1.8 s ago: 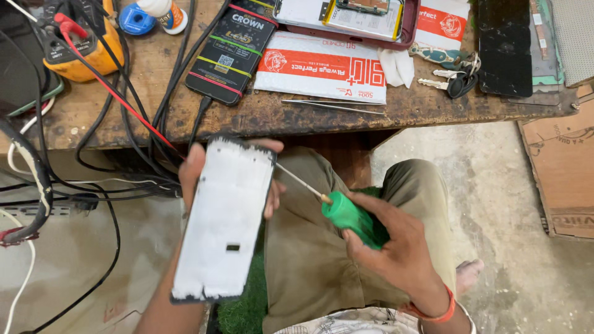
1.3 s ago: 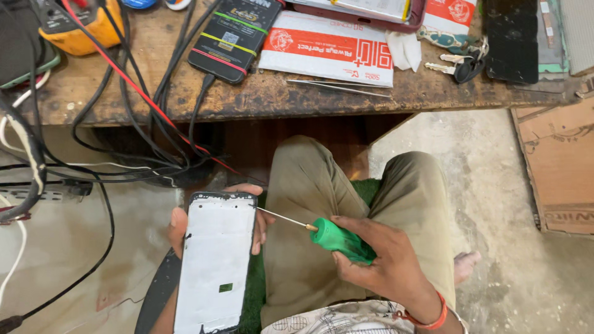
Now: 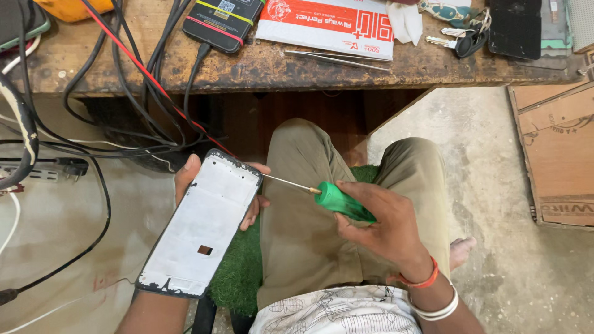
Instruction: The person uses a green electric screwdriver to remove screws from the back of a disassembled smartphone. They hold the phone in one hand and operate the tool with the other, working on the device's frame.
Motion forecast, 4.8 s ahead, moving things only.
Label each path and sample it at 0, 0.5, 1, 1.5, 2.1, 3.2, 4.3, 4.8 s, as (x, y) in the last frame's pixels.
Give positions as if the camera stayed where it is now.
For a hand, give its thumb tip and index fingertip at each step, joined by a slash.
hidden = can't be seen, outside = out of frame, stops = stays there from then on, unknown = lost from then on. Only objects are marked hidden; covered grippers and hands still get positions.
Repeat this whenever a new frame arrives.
white and black smartphone frame: (200, 225) (198, 222) (197, 189) (193, 70) (188, 71) (177, 71) (212, 105) (199, 109)
green electric screwdriver: (342, 201) (345, 177) (352, 150) (353, 67) (359, 65) (292, 110) (348, 105) (351, 102)
left hand: (189, 155)/(267, 173) (182, 157)/(260, 168) (155, 116)/(253, 123) outside/(246, 12) outside/(230, 31) (134, 3)/(228, 20) (177, 9)/(267, 39) (167, 9)/(262, 50)
right hand: (339, 215)/(341, 182) (345, 189)/(342, 159) (352, 162)/(352, 127) (345, 85)/(357, 39) (350, 82)/(360, 33) (295, 135)/(288, 82) (339, 119)/(346, 76) (345, 117)/(351, 72)

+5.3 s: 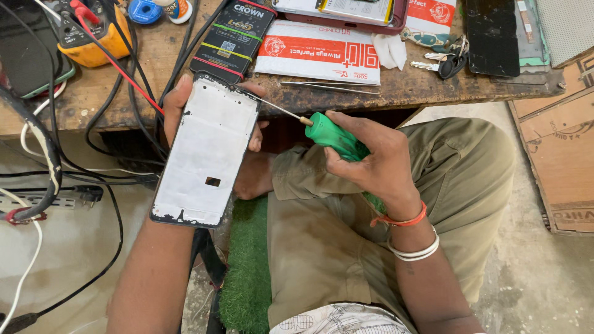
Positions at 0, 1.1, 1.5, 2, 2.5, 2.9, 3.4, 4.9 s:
white and black smartphone frame: (205, 151) (209, 155) (208, 159) (216, 159) (182, 101) (93, 71) (62, 120) (108, 63)
green electric screwdriver: (334, 136) (328, 138) (337, 133) (334, 151) (314, 168) (307, 179) (271, 203) (297, 161)
left hand: (179, 72)/(257, 94) (192, 81)/(266, 102) (203, 82)/(274, 94) (208, 78)/(295, 95) (233, 178)/(244, 63) (113, 125)/(166, 50) (118, 177)/(120, 70) (76, 105)/(126, 43)
right hand: (329, 150)/(333, 112) (325, 152)/(328, 114) (330, 148)/(334, 111) (308, 149)/(319, 130) (299, 152)/(304, 143) (306, 172)/(292, 155) (273, 205)/(261, 177) (295, 178)/(294, 139)

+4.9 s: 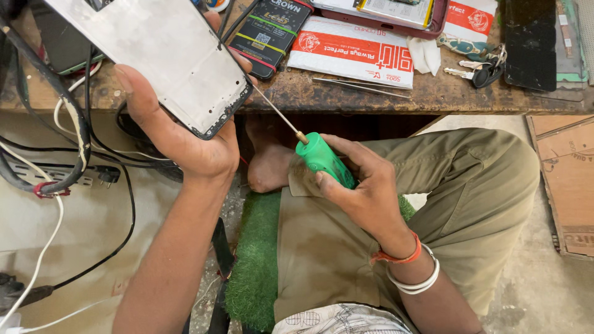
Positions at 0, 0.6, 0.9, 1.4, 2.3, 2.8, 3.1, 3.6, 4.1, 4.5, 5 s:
white and black smartphone frame: (158, 46) (159, 47) (171, 52) (187, 56) (183, 56) (193, 58) (196, 65) (196, 74) (191, 71) (203, 72) (217, 77)
green electric screwdriver: (323, 160) (332, 157) (333, 157) (335, 156) (337, 156) (338, 156) (337, 158) (335, 159) (336, 159) (375, 147) (344, 158)
left hand: (127, 84)/(175, 28) (99, 82)/(185, 34) (102, 79)/(196, 34) (122, 85)/(222, 47) (112, 75)/(212, 46) (140, 92)/(229, 47) (133, 99)/(227, 43) (105, 88)/(227, 57) (96, 84)/(230, 63) (111, 77)/(247, 68) (133, 80)/(241, 54)
right hand: (320, 176)/(322, 137) (330, 174)/(332, 132) (330, 173)/(332, 132) (330, 172)/(334, 132) (331, 172)/(335, 132) (335, 175)/(338, 133) (335, 175)/(338, 132) (334, 177)/(337, 134) (334, 177)/(337, 135) (365, 159)/(374, 118) (344, 177)/(346, 134)

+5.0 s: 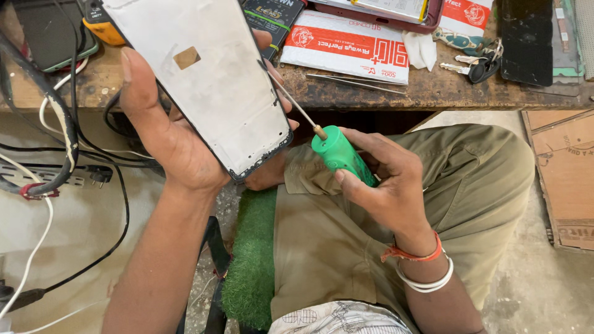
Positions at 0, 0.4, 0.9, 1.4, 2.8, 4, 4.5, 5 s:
white and black smartphone frame: (206, 72) (211, 73) (218, 76) (223, 81) (246, 85) (269, 94) (236, 80) (139, 70)
green electric screwdriver: (340, 155) (342, 153) (344, 152) (346, 151) (354, 148) (366, 145) (358, 152) (331, 170)
left hand: (115, 76)/(230, 48) (120, 78)/(257, 67) (128, 80)/(255, 63) (142, 82)/(267, 67) (176, 74)/(279, 71) (208, 85)/(302, 67) (158, 72)/(274, 57) (23, 89)/(149, 14)
right hand: (339, 174)/(341, 130) (341, 173)/(343, 129) (344, 170)/(347, 126) (346, 170)/(349, 126) (352, 167)/(359, 123) (366, 159)/(377, 117) (360, 170)/(367, 127) (330, 188)/(330, 144)

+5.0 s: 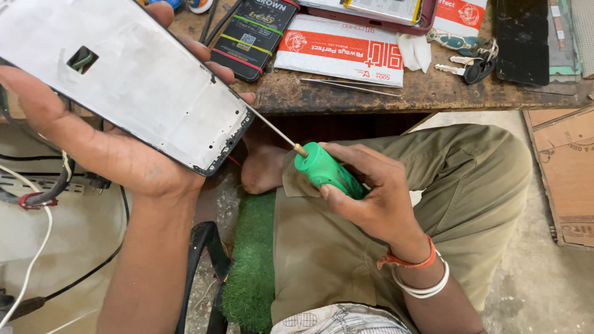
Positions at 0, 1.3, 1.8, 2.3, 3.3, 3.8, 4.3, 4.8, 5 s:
white and black smartphone frame: (125, 79) (255, 105) (249, 123) (272, 116) (270, 153) (288, 169) (253, 179) (220, 193) (207, 189)
green electric screwdriver: (325, 172) (399, 141) (358, 157) (357, 154) (351, 164) (360, 164) (375, 159) (383, 153) (382, 152)
left hand: (8, 102)/(134, 23) (180, 105)/(288, 78) (216, 132)/(208, 13) (281, 153)/(152, 13) (268, 191)/(253, 46) (304, 177)/(288, 40) (223, 181)/(266, 63) (158, 167)/(275, 87) (166, 162)/(286, 92)
right hand: (325, 190)/(323, 145) (394, 153)/(405, 111) (358, 176)/(363, 130) (358, 174)/(362, 127) (349, 184)/(351, 137) (354, 189)/(360, 138) (370, 178)/(376, 130) (374, 171)/(388, 123) (375, 170)/(389, 124)

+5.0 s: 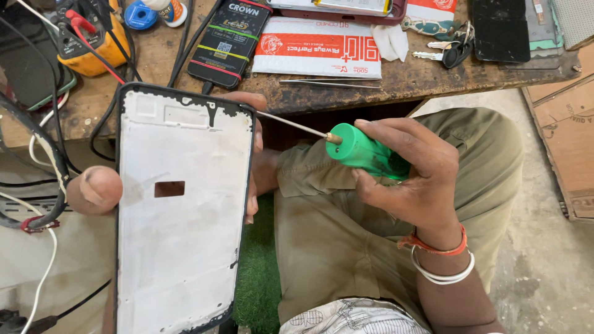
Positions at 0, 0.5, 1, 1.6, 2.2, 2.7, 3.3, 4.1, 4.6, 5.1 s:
white and black smartphone frame: (182, 209) (167, 209) (195, 215) (198, 216) (200, 213) (227, 67) (259, 64) (227, 76) stops
green electric screwdriver: (364, 152) (359, 155) (360, 157) (357, 157) (351, 158) (364, 142) (323, 158) (256, 242) (225, 282) (226, 283)
left hand: (128, 189)/(260, 103) (141, 178)/(270, 106) (140, 171)/(276, 114) (144, 169)/(280, 111) (148, 172)/(276, 101) (198, 84)/(147, 49) (248, 94)/(211, 62) (151, 147)/(186, 152) (50, 182)/(95, 206) (48, 150)/(87, 160)
right hand: (360, 171)/(366, 124) (354, 170)/(359, 125) (355, 172)/(359, 127) (354, 172)/(358, 127) (352, 174)/(353, 130) (360, 157)/(369, 111) (321, 178)/(321, 133) (255, 286)/(254, 203) (235, 333)/(226, 233) (230, 319)/(214, 249)

